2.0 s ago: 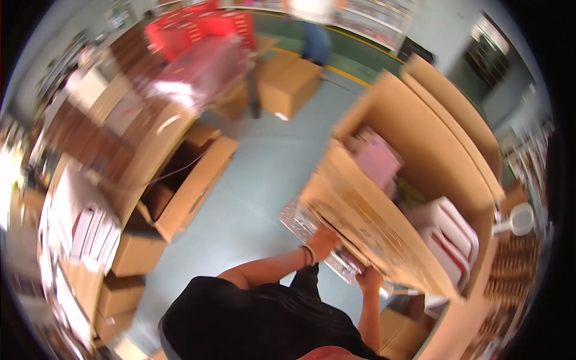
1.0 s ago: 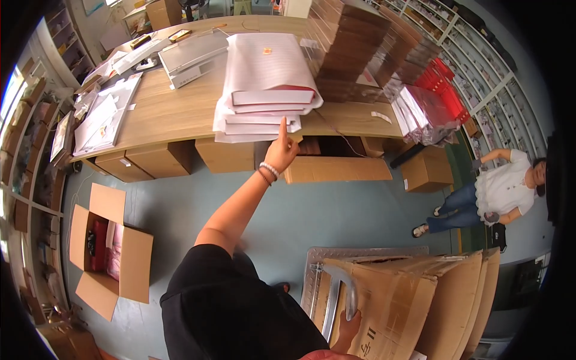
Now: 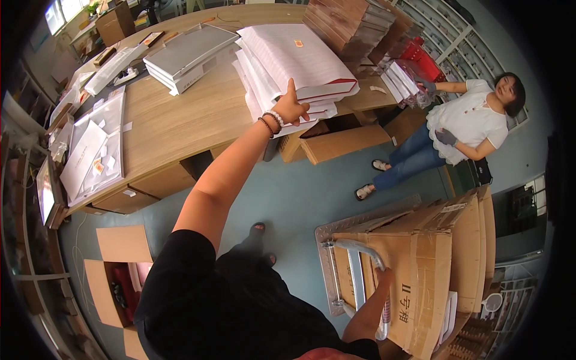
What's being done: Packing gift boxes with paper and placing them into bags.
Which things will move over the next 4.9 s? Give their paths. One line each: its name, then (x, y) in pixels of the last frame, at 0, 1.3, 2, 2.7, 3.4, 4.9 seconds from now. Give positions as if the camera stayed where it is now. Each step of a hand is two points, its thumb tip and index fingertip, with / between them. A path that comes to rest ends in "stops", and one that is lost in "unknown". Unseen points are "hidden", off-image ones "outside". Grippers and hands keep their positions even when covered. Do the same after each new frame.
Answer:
platform cart loaded with cardboard boxes: (405, 270) (404, 253) (406, 233) (410, 240) (397, 249) (397, 249)
left hand: (307, 107)/(286, 82) (306, 63)/(295, 48) (301, 76)/(288, 64) (245, 152)/(232, 142) (288, 54)/(274, 50) (305, 50)/(291, 53)
right hand: (376, 272)/(384, 274) (354, 314)/(365, 314) (349, 303)/(362, 311) (331, 289)/(341, 294) (360, 116)/(361, 113) (355, 49)/(345, 55)

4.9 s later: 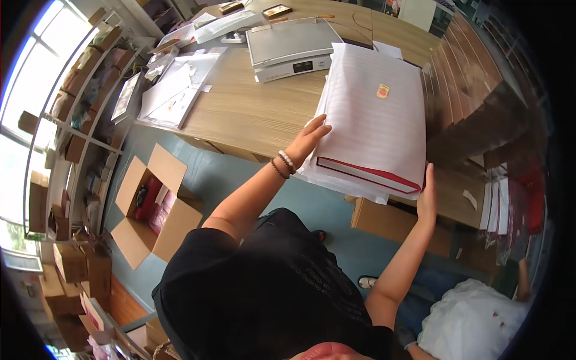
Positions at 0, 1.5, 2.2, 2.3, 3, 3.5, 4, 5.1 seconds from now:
left hand: (326, 127)/(323, 116) (136, 120)/(128, 112) (136, 118)/(128, 112) (137, 114)/(132, 106) (135, 119)/(129, 111) (144, 162)/(144, 158) (157, 218)/(159, 218) (161, 216)/(164, 217)
right hand: (432, 166)/(421, 160) (251, 149)/(253, 152) (189, 199)/(194, 201) (186, 209)/(189, 212) (188, 217)/(194, 220) (183, 168)/(188, 168) (148, 146)/(150, 147) (159, 200)/(163, 201)

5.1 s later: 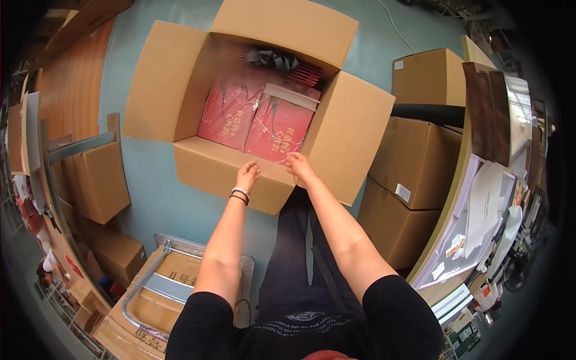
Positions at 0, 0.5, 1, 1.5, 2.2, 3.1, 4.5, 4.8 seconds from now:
red gift box with calligraphy: (280, 128) (280, 128) (280, 128) (280, 128) (279, 111) (299, 112) (283, 120) (297, 118)
red gift box with calligraphy: (230, 112) (230, 112) (230, 112) (230, 112) (226, 96) (253, 89) (245, 98) (260, 88)
clear plastic wrapping: (256, 117) (253, 118) (254, 113) (248, 124) (252, 104) (270, 101) (193, 116) (193, 116)
white folded paper strip: (292, 96) (292, 96) (292, 96) (292, 96) (292, 96) (302, 83) hidden hidden
left hand: (256, 166)/(256, 162) (253, 142)/(242, 136) (248, 139)/(237, 138) (237, 136)/(236, 138) (200, 118)/(204, 126) (255, 134)/(256, 124) (248, 113)/(235, 100) (239, 123)/(225, 105)
right hand: (285, 158)/(284, 156) (290, 145)/(303, 147) (268, 137)/(272, 137) (288, 164)/(291, 168) (277, 142)/(274, 149) (303, 92)/(294, 86) (282, 113)/(302, 120) (292, 128)/(310, 129)

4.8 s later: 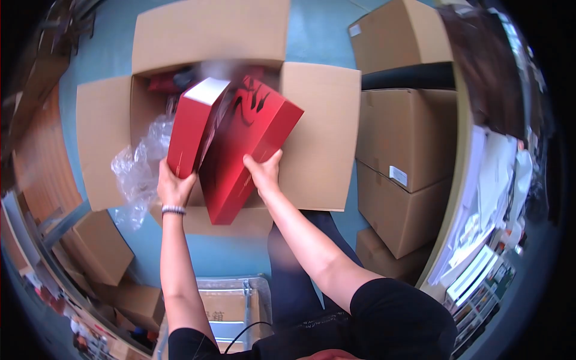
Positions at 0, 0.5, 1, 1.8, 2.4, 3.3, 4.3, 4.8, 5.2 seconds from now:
red gift box with calligraphy: (248, 146) (476, 347) (432, 332) (426, 306) (430, 321) (466, 315) (466, 315) (458, 318) (456, 344)
red gift box with calligraphy: (196, 126) (377, 332) (493, 334) (491, 259) (500, 261) stops
framed colorful koi artwork: hidden (505, 54) (505, 54) (505, 54) (505, 54) (501, 53) (512, 70) (521, 107) hidden
left hand: (190, 173)/(169, 159) (224, 355)/(157, 350) unknown
right hand: (246, 158)/(269, 149) (448, 349)/(478, 310) (447, 321)/(451, 302) (394, 329)/(393, 325) (387, 335)/(388, 331) (496, 96)/(469, 102) (506, 120)/(486, 120) (511, 143)/(501, 132) (496, 332)/(500, 316)

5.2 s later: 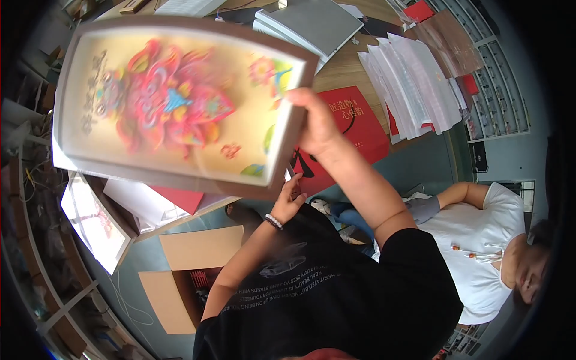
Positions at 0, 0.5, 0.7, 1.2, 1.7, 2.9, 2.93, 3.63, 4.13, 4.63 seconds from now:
red gift box with calligraphy: (347, 130) (385, 113) (368, 107) (344, 96) (337, 103) (353, 116) (360, 113) (382, 114) (378, 108) (374, 106)
framed colorful koi artwork: (180, 103) (493, 88) (479, 116) (364, 143) (330, 128) (333, 140) (334, 139) (346, 147) (344, 139) (343, 140)
left hand: (305, 196)/(303, 174) (296, 89)/(293, 73) (284, 49)/(273, 53) (260, 67)/(260, 73) (260, 87)/(254, 90) (281, 108)/(284, 98) (292, 108)/(296, 97) (366, 143)/(365, 137) (354, 122)/(357, 114) (351, 123)/(354, 110)
right hand: (293, 95)/(270, 85) (526, 136)/(523, 130) (520, 144)/(517, 143) (407, 119)/(397, 118) (365, 98)/(355, 104) (355, 123)/(356, 118) (353, 122)/(355, 114) (359, 158)/(357, 150) (356, 122)/(356, 118) (349, 113)/(348, 112)

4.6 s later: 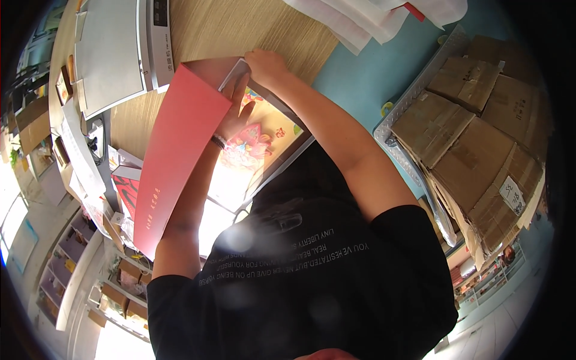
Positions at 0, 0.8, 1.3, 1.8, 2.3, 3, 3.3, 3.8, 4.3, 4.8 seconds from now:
red gift box with calligraphy: (216, 144) (220, 153) (240, 159) (238, 160) (236, 158) (229, 162) (225, 172) (216, 145) (192, 204) (191, 202)
red gift box with calligraphy: (127, 192) (127, 192) (127, 192) (127, 192) (127, 192) (127, 192) (127, 192) (127, 192) (127, 192) (152, 205)
framed colorful koi artwork: (252, 148) (248, 167) hidden hidden hidden hidden hidden (226, 170) stops
translucent white paper sheet: (178, 262) (178, 262) (178, 262) (178, 262) (178, 262) (178, 262) (178, 262) (188, 243) (186, 245) (183, 249)
left hand: (253, 102)/(245, 75) (242, 147)/(235, 127) (258, 156)/(252, 138) (243, 151)/(233, 137) (231, 132)/(224, 120) (218, 169)/(210, 162) (211, 206)/(203, 201) (206, 241)/(207, 247) (195, 248)/(203, 250) (200, 248)/(203, 252)
right hand: (252, 69)/(252, 65) (249, 119)/(244, 92) (259, 120)/(258, 89) (272, 109)/(271, 80) (255, 107)/(261, 83) (262, 126)/(268, 104) (267, 123)/(272, 103) (195, 77)/(207, 60) (181, 195)/(192, 185) (144, 177)/(153, 157)

